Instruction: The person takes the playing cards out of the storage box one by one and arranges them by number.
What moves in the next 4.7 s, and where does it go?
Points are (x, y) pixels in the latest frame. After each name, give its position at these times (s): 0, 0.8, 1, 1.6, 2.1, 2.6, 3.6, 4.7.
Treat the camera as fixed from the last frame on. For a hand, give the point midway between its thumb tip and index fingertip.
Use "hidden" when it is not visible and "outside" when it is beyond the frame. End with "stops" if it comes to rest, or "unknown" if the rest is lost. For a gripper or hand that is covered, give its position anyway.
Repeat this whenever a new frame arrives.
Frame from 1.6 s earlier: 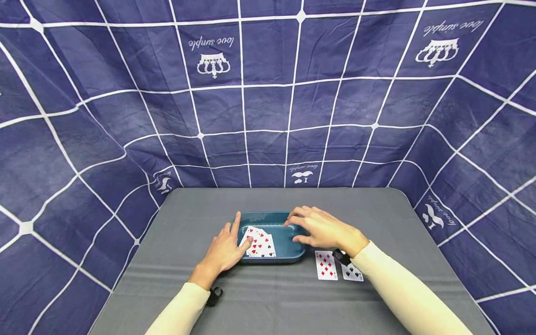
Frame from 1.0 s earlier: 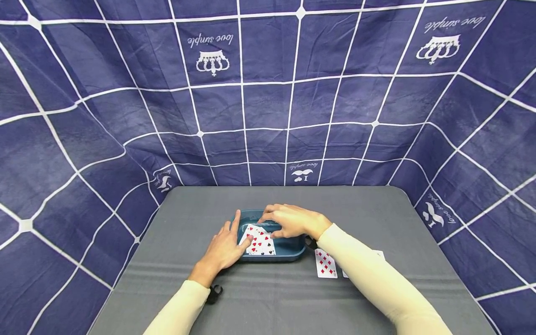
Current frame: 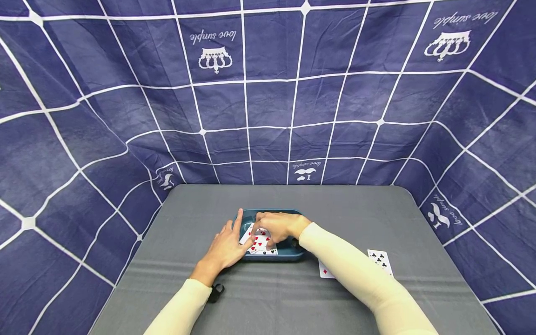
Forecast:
eight of hearts card: (260, 244) (260, 243) (260, 243) (261, 240) (262, 236) (265, 231) (269, 225) (291, 223)
right hand: (256, 247) (255, 245) (256, 246) (260, 243) (260, 241) (264, 232) (272, 224) (283, 227)

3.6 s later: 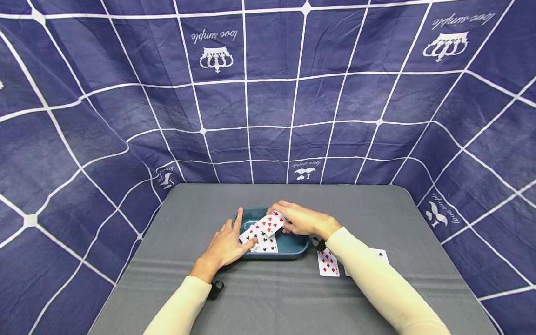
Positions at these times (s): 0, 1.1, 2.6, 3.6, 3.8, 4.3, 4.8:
eight of hearts card: (270, 223) (291, 221) (323, 223) (321, 227) stops
right hand: (272, 222) (283, 225) (317, 228) (317, 234) stops

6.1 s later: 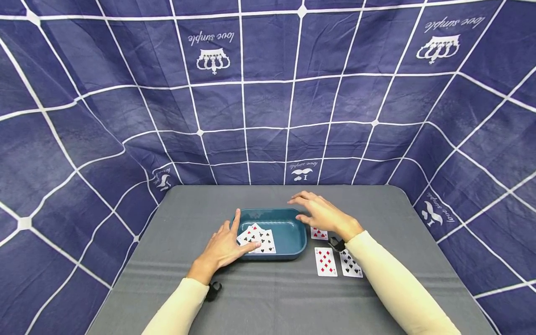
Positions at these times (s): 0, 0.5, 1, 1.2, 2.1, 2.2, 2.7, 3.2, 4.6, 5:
eight of clubs card: (249, 239) (249, 239) (249, 239) (249, 239) (250, 239) (250, 239) (250, 239) (253, 239) (260, 228) (262, 225)
right hand: (290, 212) (275, 221) (265, 228) (260, 231) (247, 245) (248, 246) (250, 243) (255, 242) (251, 233) (253, 228)

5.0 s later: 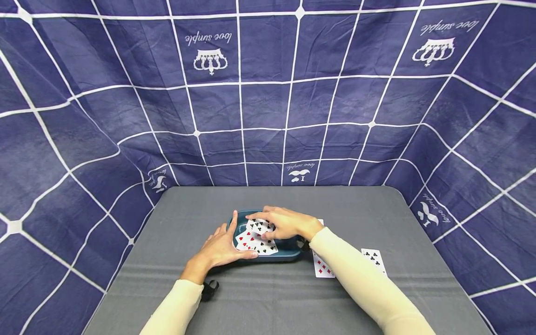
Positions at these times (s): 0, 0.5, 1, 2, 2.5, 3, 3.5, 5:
eight of clubs card: (260, 227) (268, 224) (278, 218) (304, 215) (316, 215) (326, 217) (335, 220) (339, 228)
right hand: (251, 230) (259, 227) (269, 221) (298, 219) (310, 218) (319, 220) (327, 222) (332, 231)

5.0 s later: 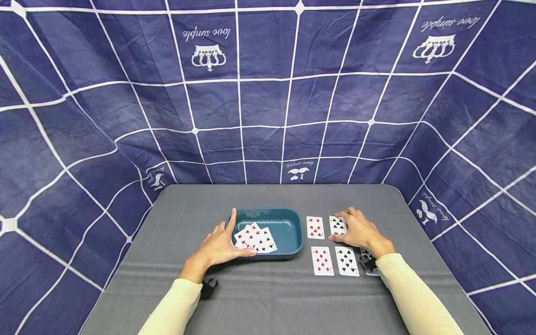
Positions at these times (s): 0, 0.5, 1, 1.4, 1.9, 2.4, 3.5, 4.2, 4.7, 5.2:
six of hearts card: (248, 235) (248, 235) (248, 235) (248, 235) (248, 235) (246, 238) (246, 240) (248, 238) (255, 229) (262, 224)
right hand: (330, 229) (325, 224) (305, 217) (275, 217) (250, 229) (243, 239) (243, 241) (243, 241) (249, 234) (255, 227)

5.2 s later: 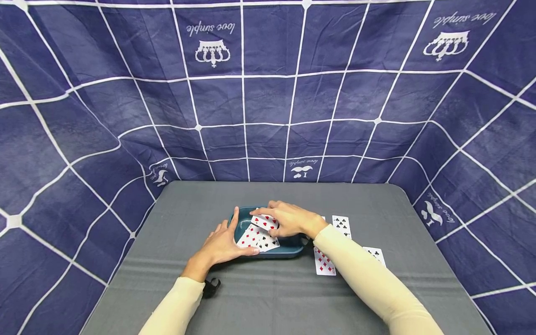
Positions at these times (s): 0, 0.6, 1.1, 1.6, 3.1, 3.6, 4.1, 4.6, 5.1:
six of hearts card: (265, 222) (273, 214) (286, 201) (300, 193) (314, 200) stops
right hand: (257, 225) (267, 217) (280, 204) (293, 194) (308, 203) (307, 201) (299, 195) (278, 202) (259, 217)

